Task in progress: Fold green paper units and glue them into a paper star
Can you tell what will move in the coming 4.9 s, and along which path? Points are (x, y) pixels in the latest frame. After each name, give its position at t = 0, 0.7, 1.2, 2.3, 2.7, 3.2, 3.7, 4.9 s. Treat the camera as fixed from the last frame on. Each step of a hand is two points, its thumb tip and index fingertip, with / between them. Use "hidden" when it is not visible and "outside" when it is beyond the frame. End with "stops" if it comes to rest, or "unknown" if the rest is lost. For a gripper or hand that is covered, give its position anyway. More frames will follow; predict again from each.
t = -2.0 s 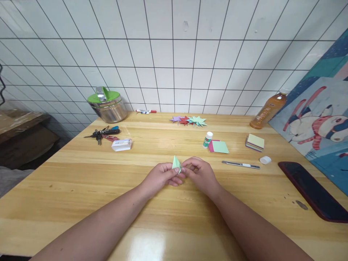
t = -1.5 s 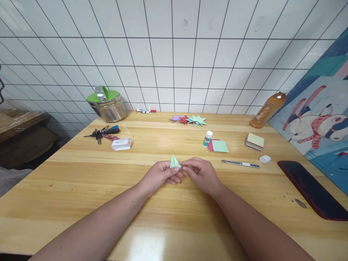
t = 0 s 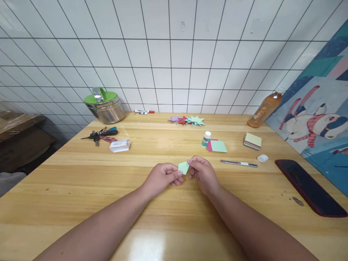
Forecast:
folded green paper unit: (184, 167) (180, 164) (181, 165) (180, 171) (177, 170) (179, 176) (178, 174) (179, 172)
left hand: (184, 172)/(183, 176) (177, 165)/(178, 168) (176, 162)/(177, 168) (181, 172)/(179, 182) (177, 166)/(179, 173) (180, 172)/(177, 181) (181, 172)/(178, 178) (182, 176)/(178, 180)
right hand: (189, 160)/(193, 167) (187, 164)/(190, 168) (193, 157)/(196, 164) (184, 169)/(181, 168) (184, 169)/(180, 166) (179, 172)/(181, 167) (180, 171)/(182, 171) (183, 168)/(181, 163)

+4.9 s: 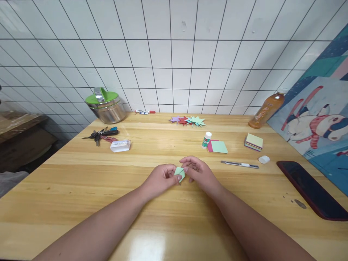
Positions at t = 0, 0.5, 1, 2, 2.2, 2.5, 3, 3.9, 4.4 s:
folded green paper unit: (179, 173) (177, 177) (176, 165) (176, 169) (174, 169) (175, 170) (175, 168) (175, 170) (178, 170)
left hand: (182, 176)/(178, 181) (181, 178)/(176, 181) (177, 166)/(176, 165) (182, 175)/(181, 172) (182, 173)/(179, 173) (183, 174)/(179, 173) (182, 172)/(180, 172) (183, 175)/(182, 175) (182, 177)/(182, 179)
right hand: (183, 169)/(181, 164) (190, 178)/(174, 172) (185, 173)/(176, 163) (184, 168)/(181, 169) (182, 170)/(179, 170) (181, 169)/(181, 168) (180, 169)/(182, 171) stops

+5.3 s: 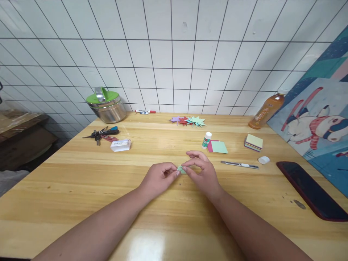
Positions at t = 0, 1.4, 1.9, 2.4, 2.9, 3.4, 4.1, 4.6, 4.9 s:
folded green paper unit: (181, 170) (184, 179) (181, 169) (181, 165) (180, 170) (178, 167) (176, 170) (175, 171) (176, 173)
left hand: (179, 171)/(177, 176) (181, 176)/(180, 183) (178, 169)/(179, 173) (178, 168)/(177, 173) (178, 167)/(178, 167) (180, 171)/(176, 176) (180, 169)/(178, 169) (179, 167)/(178, 169) (177, 164)/(178, 167)
right hand: (185, 167)/(182, 166) (183, 167)/(183, 174) (182, 168)/(182, 169) (180, 171)/(182, 170) (180, 174)/(182, 178) (181, 167)/(183, 166) (179, 170)/(181, 174) (180, 174)/(182, 176) (182, 169)/(184, 172)

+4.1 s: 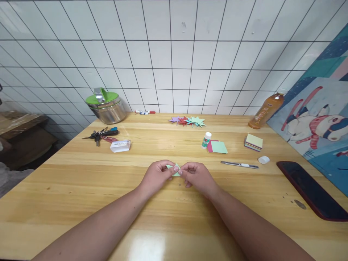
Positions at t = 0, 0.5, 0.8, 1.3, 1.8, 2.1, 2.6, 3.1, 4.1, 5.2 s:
folded green paper unit: (175, 170) (175, 171) (175, 174) (189, 158) stops
green paper square: (219, 147) (219, 147) (219, 147) (219, 147) (218, 144) (217, 145) (210, 145) (176, 169) (180, 164) (180, 168)
left hand: (180, 169)/(178, 169) (179, 167)/(177, 170) (177, 164)/(178, 168) (176, 166)/(177, 164) (177, 168)/(178, 169) (178, 169)/(179, 169) (173, 162)/(184, 169) (178, 167)/(181, 167) (181, 169)/(181, 170) (181, 172)/(183, 175)
right hand: (178, 171)/(180, 174) (179, 175)/(182, 176) (181, 169)/(184, 173) (221, 147)/(219, 146) (220, 151)/(216, 150) (219, 151)/(217, 152) (217, 150)/(211, 145) (187, 176)/(177, 177) (185, 168)/(188, 169) (184, 166)/(185, 169)

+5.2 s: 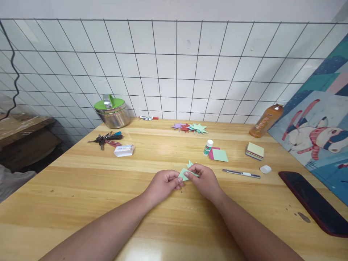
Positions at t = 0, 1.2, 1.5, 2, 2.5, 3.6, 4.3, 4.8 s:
left hand: (184, 178)/(185, 181) (186, 181)/(185, 184) (186, 182)/(183, 186) (184, 176)/(182, 181) (179, 174)/(178, 179) (184, 178)/(181, 186) (181, 175)/(179, 183) (181, 173)/(182, 179)
right hand: (186, 173)/(187, 175) (186, 173)/(187, 176) (186, 173)/(187, 176) (182, 176)/(183, 176) (193, 168)/(195, 173) (186, 174)/(191, 179) (191, 171)/(195, 175) (190, 172)/(190, 173)

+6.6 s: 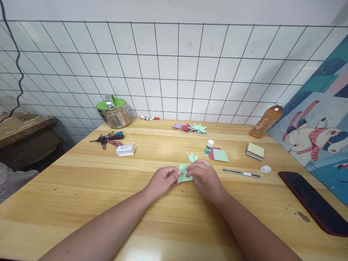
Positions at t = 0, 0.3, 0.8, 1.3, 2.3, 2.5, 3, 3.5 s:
green paper square: (185, 173) (186, 172) (185, 170) (185, 170) (187, 166) stops
left hand: (182, 172)/(183, 179) (186, 179)/(187, 180) (183, 173)/(181, 178) (185, 176)/(182, 178) stops
right hand: (195, 175)/(186, 177) (198, 173)/(188, 176) (188, 179)/(183, 174) (186, 179)/(186, 177) (188, 169)/(194, 172) (187, 170)/(193, 173) (185, 173)/(190, 173) (185, 173)/(183, 174)

